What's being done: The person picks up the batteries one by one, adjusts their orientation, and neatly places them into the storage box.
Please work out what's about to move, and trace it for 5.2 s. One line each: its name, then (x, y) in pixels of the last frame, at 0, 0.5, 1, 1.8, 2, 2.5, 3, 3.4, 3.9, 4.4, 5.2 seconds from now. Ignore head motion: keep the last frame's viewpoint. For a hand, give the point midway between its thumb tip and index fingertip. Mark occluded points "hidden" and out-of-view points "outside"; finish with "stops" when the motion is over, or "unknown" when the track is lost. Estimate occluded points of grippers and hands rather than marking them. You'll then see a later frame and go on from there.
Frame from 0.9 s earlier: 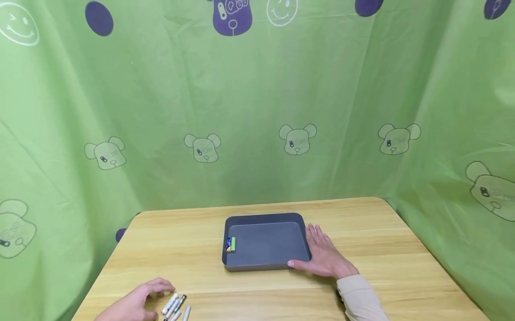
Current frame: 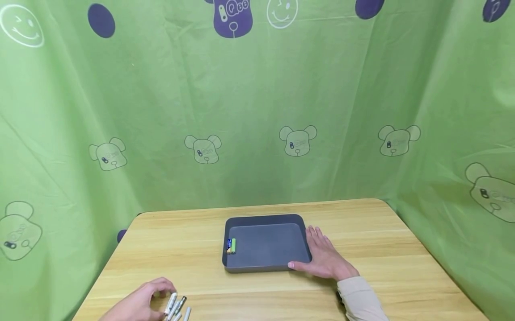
white AA battery with printed label: (171, 303) (171, 302) (169, 294) (186, 268) (192, 263) (201, 255) (209, 248) (215, 244) (223, 241) (230, 242) (236, 243)
left hand: (187, 302) (188, 301) (186, 293) (203, 268) (209, 262) (217, 253) (225, 246) (230, 242) (237, 240) (244, 241) (250, 243)

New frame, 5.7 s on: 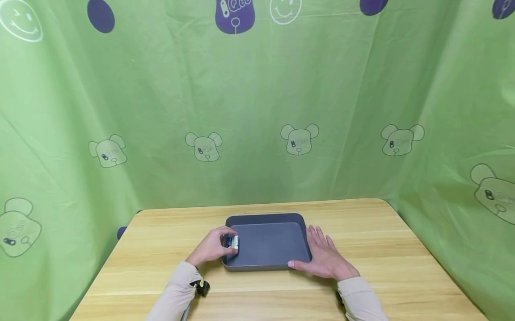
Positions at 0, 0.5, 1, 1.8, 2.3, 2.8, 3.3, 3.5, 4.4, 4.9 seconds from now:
left hand: (250, 241) (251, 242) (252, 243) (250, 240) (228, 231) (208, 242) (196, 268) (196, 282) (206, 310) (208, 307)

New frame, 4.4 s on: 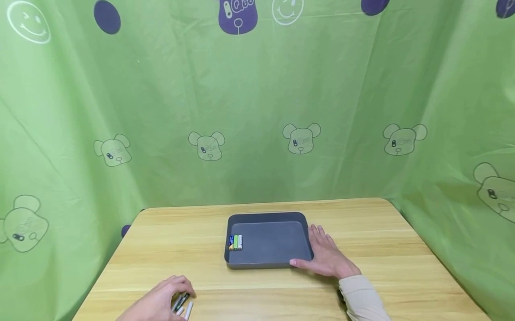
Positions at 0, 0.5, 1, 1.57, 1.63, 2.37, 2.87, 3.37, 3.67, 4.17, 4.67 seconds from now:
slim white AAA battery: (188, 311) (192, 304) (195, 301) (200, 287) (201, 284) (210, 266) (217, 254) (224, 246) (227, 243) (232, 241) (236, 241)
left hand: (208, 307) (210, 304) (212, 300) (216, 286) (217, 284) (225, 265) (232, 252) (238, 244) (242, 242) (246, 241) (250, 241)

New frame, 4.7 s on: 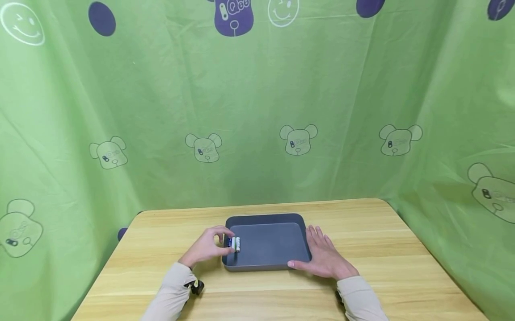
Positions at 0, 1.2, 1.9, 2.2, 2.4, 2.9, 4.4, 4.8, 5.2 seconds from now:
left hand: (247, 243) (252, 242) (254, 243) (255, 243) (255, 243) (255, 244) (217, 243) (200, 263) (191, 288)

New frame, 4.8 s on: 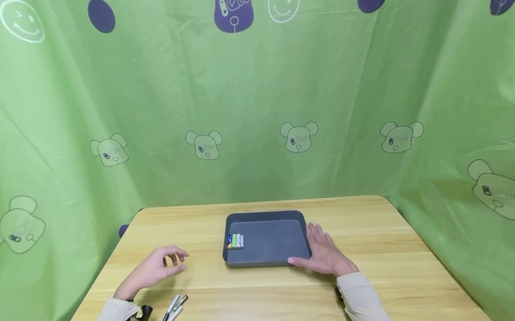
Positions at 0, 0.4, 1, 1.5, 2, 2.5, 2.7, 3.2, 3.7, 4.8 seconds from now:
slim white AAA battery: (173, 303) (173, 303) (173, 303) (175, 299) (175, 297) (176, 296) (176, 291) (189, 268) (203, 252) (227, 236)
left hand: (201, 260) (192, 284) (190, 303) (192, 298) (194, 296) (192, 295) (193, 289) (205, 267) (218, 251) (241, 236)

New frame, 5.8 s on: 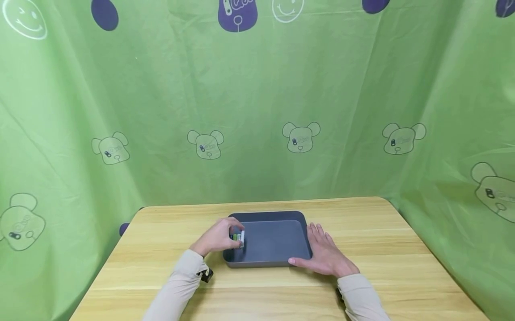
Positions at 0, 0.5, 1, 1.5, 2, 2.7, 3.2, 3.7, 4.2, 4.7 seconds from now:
left hand: (256, 236) (259, 237) (259, 238) (259, 239) (260, 240) (253, 235) (223, 236) (201, 266) (197, 293) (198, 299)

